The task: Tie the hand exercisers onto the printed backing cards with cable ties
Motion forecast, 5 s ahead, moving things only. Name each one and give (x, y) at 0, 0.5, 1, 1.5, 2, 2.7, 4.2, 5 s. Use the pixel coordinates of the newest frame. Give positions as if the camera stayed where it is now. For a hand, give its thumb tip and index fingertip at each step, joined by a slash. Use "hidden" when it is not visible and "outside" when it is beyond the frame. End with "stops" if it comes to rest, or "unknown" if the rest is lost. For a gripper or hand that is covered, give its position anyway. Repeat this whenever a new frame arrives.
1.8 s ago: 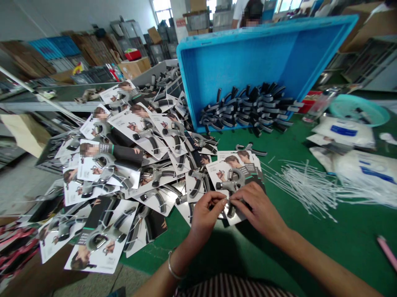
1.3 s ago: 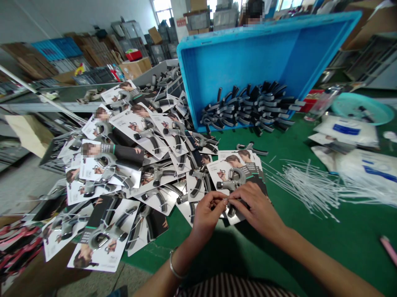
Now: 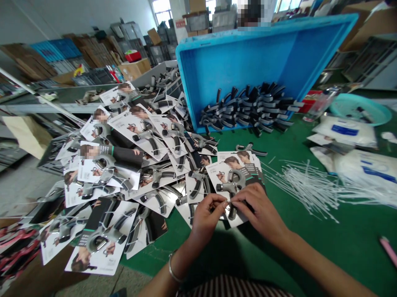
white cable tie: (229, 202) (229, 202) (229, 201) (229, 200) (230, 200) (232, 201) (230, 208) (226, 210)
left hand: (227, 203)/(226, 202) (227, 204)/(228, 203) (227, 204)/(227, 203) (228, 203)/(227, 203) (227, 204)/(227, 202) (228, 203)/(228, 202) (226, 211)/(228, 215) (229, 218)/(227, 202)
right hand: (234, 203)/(232, 204) (233, 204)/(230, 205) (235, 204)/(229, 202) (236, 203)/(230, 201) (234, 204)/(229, 202) (239, 204)/(235, 203) (232, 210)/(231, 210) (230, 212)/(227, 211)

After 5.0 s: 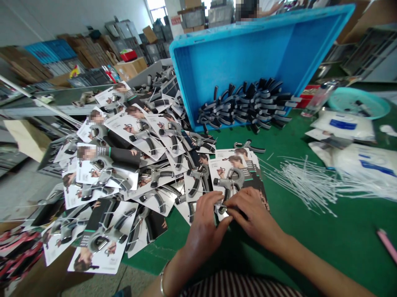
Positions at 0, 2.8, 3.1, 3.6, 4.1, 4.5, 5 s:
large blue plastic crate: (247, 68) (249, 77) (254, 76) stops
grey and black hand exerciser: hidden hidden hidden (222, 132) (218, 132) (216, 138) (216, 138)
left hand: (226, 215)/(224, 199) (197, 90)/(190, 85) (217, 118)/(214, 97) (224, 133)/(221, 130) (219, 129)/(217, 127) (218, 179)/(219, 172) (217, 183)/(214, 176)
right hand: (227, 209)/(225, 208) (270, 181)/(266, 187) (291, 187)/(286, 186) (289, 186)/(288, 188) (289, 182)/(287, 186) (256, 201)/(252, 188) (289, 194)/(283, 188)

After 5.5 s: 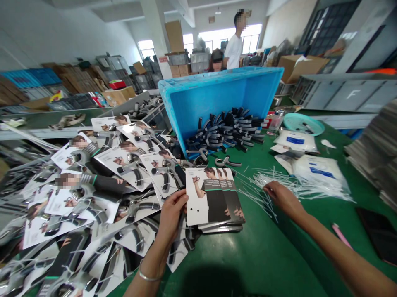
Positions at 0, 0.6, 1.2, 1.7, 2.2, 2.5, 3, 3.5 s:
printed backing card: (207, 196) (209, 199) (208, 200) (212, 198) (200, 277) (199, 282) (187, 218) (198, 219)
white cable tie: (263, 187) (246, 202) (223, 225) (229, 221) (212, 219) (216, 234) (213, 193) (217, 202)
left hand: (189, 196)/(188, 191) (189, 204)/(187, 192) (214, 236)/(217, 242) (197, 205)/(195, 204) (179, 267)/(181, 262) (176, 263)/(191, 252) (177, 206)/(184, 204) (188, 212)/(189, 203)
right hand: (264, 189)/(264, 193) (244, 197)/(247, 207) (215, 232)/(217, 233) (231, 215)/(230, 220) (210, 220)/(211, 220) (212, 236)/(211, 232) (212, 192)/(213, 191) (212, 200)/(209, 202)

